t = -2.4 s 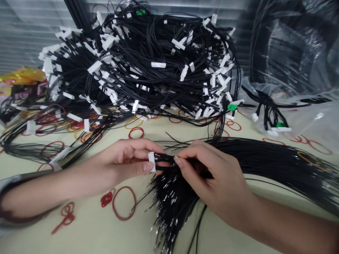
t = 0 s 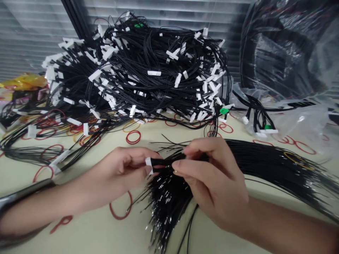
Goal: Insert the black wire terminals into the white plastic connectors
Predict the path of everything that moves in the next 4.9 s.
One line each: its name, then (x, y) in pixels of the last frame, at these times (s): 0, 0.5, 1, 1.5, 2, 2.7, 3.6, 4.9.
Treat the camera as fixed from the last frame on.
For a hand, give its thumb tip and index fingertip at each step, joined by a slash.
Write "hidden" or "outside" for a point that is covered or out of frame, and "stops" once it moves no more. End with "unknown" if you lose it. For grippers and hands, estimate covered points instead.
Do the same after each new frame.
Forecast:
white plastic connector with black wires: (149, 166) (148, 162) (148, 164) (149, 166) (153, 172) (148, 160) (147, 155) (147, 156)
black wire with metal terminal: (171, 167) (167, 164) (165, 166) (163, 170) (164, 174) hidden hidden hidden
black wire with metal terminal: hidden hidden hidden hidden hidden hidden (165, 181) (167, 164)
left hand: (155, 170)/(165, 171) (153, 165)/(165, 157) (155, 167)/(167, 165) (156, 168)/(167, 170) (157, 174)/(171, 176) (154, 165)/(163, 156) (154, 162)/(162, 150) (155, 161)/(164, 148)
right hand: (179, 162)/(171, 168) (174, 161)/(160, 145) (173, 163)/(159, 148) (169, 169)/(155, 165) (173, 174)/(157, 175) (173, 172)/(173, 179) (165, 177)/(165, 186) (174, 161)/(173, 172)

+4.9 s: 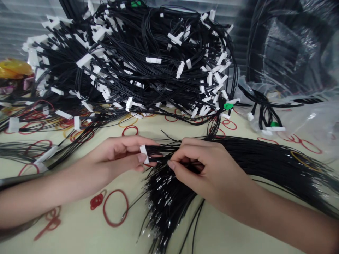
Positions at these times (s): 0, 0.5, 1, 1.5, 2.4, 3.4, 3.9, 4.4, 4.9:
white plastic connector with black wires: (144, 154) (147, 162) (145, 155) (146, 158) (148, 167) (146, 155) (148, 160) (148, 160) (149, 163)
black wire with metal terminal: (167, 163) (162, 164) (164, 165) (162, 163) (159, 171) (165, 163) (162, 166) (160, 166) (159, 171)
left hand: (153, 160)/(163, 146) (155, 169)/(167, 159) (155, 158)/(167, 146) (153, 161)/(166, 148) (154, 170)/(169, 159) (153, 163)/(165, 146) (155, 170)/(165, 151) (156, 170)/(168, 152) (156, 176)/(170, 157)
right hand: (174, 160)/(173, 173) (169, 161)/(168, 172) (175, 160)/(168, 166) (172, 165)/(166, 172) (168, 166)/(163, 175) (168, 160)/(167, 166) (168, 162)/(167, 171) (168, 163)/(169, 174) (166, 177)/(164, 175)

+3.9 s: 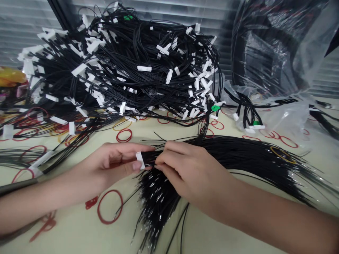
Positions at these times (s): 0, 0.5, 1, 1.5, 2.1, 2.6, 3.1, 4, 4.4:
white plastic connector with black wires: (140, 160) (140, 160) (141, 163) (143, 168) (138, 151) (138, 158) (137, 157) (135, 154) (138, 159)
black wire with metal terminal: (154, 166) (152, 165) (151, 170) (149, 175) hidden hidden hidden hidden hidden
left hand: (147, 169)/(157, 151) (148, 169)/(159, 152) (148, 174)/(160, 156) (146, 173)/(163, 158) (146, 160)/(152, 140) (137, 163)/(150, 150) (132, 152)/(144, 151) (136, 151)/(143, 158) (140, 157)/(147, 159)
right hand: (160, 162)/(159, 170) (159, 162)/(160, 172) (157, 174)/(156, 174) (157, 179)/(159, 180) (172, 155)/(163, 162) (163, 153)/(164, 159) (178, 153)/(172, 171) (159, 160)/(159, 168) (160, 157)/(151, 165)

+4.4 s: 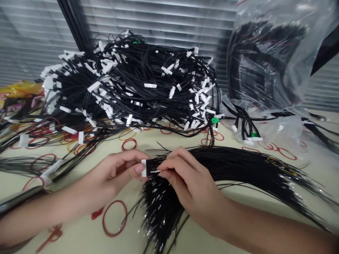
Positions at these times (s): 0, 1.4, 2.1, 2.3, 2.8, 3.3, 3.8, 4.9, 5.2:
white plastic connector with black wires: (144, 168) (146, 173) (145, 181) (145, 183) (147, 184) (147, 178) (146, 172) stops
black wire with metal terminal: (158, 171) (158, 177) (158, 186) (156, 189) (156, 188) (159, 177) (159, 178) (158, 169) (158, 170)
left hand: (147, 167)/(152, 169) (147, 168)/(156, 174) (152, 176)/(155, 186) (152, 177)/(154, 190) (153, 181)/(156, 187) (153, 171)/(160, 176) (151, 167)/(155, 176) (149, 169)/(155, 172) (150, 170)/(155, 171)
right hand: (166, 167)/(157, 174) (166, 180)/(158, 187) (170, 199)/(166, 219) (170, 203)/(167, 222) (173, 198)/(172, 222) (167, 181)/(166, 196) (169, 173)/(163, 180) (164, 169)/(162, 179) (163, 169)/(161, 179)

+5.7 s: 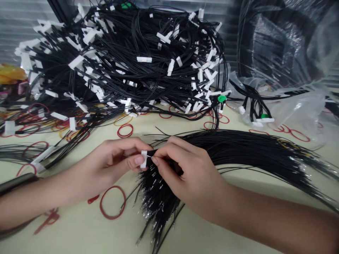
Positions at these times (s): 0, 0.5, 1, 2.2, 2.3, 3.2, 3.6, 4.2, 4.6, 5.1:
white plastic connector with black wires: (144, 159) (144, 169) (143, 169) (140, 147) (139, 147) (136, 144) (136, 144) stops
black wire with metal terminal: (151, 157) (152, 167) (150, 166) hidden hidden hidden hidden hidden hidden hidden
black wire with metal terminal: hidden hidden hidden hidden hidden (164, 143) (162, 145) (163, 150) stops
left hand: (146, 157)/(154, 162) (145, 166)/(153, 171) (145, 169)/(153, 170) (140, 147)/(148, 142) (138, 145)/(147, 140) (140, 147)/(146, 135) (141, 150)/(145, 136) (140, 148)/(143, 141) stops
right hand: (158, 155)/(156, 165) (161, 164)/(156, 175) (159, 163)/(153, 173) (163, 175)/(166, 184) (172, 182)/(171, 193) (169, 143)/(168, 153) (171, 144)/(168, 153) (174, 152)/(174, 164) (175, 148)/(173, 159) (174, 150)/(172, 161)

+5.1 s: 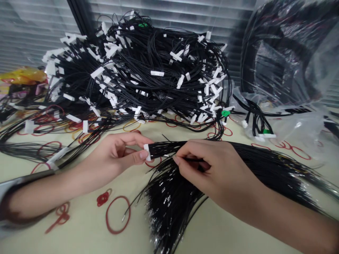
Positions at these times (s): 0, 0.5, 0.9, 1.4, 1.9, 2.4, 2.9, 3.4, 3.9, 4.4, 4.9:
white plastic connector with black wires: (147, 152) (151, 166) (152, 165) (150, 159) (152, 163) (154, 167) (156, 171) (151, 156) (151, 156) (151, 155) (152, 162)
black wire with metal terminal: (172, 156) (163, 166) (163, 166) (170, 171) (163, 170) (162, 173) (159, 178) (180, 187) (172, 163) (171, 164) (170, 168)
left hand: (150, 153)/(154, 146) (154, 167)/(160, 161) (156, 169)/(163, 160) (155, 163)/(159, 153) (156, 168)/(163, 159) (156, 172)/(166, 162) (158, 175)/(168, 167) (155, 160)/(162, 151) (155, 160)/(163, 150) (154, 159)/(164, 151) (155, 164)/(163, 160)
right hand: (182, 159)/(180, 169) (171, 163)/(169, 171) (171, 162)/(167, 171) (180, 169)/(171, 177) (175, 170)/(168, 180) (172, 172)/(165, 179) (170, 176)/(165, 187) (174, 166)/(178, 175) (178, 163)/(166, 151) (178, 163)/(164, 149) (179, 163)/(163, 156)

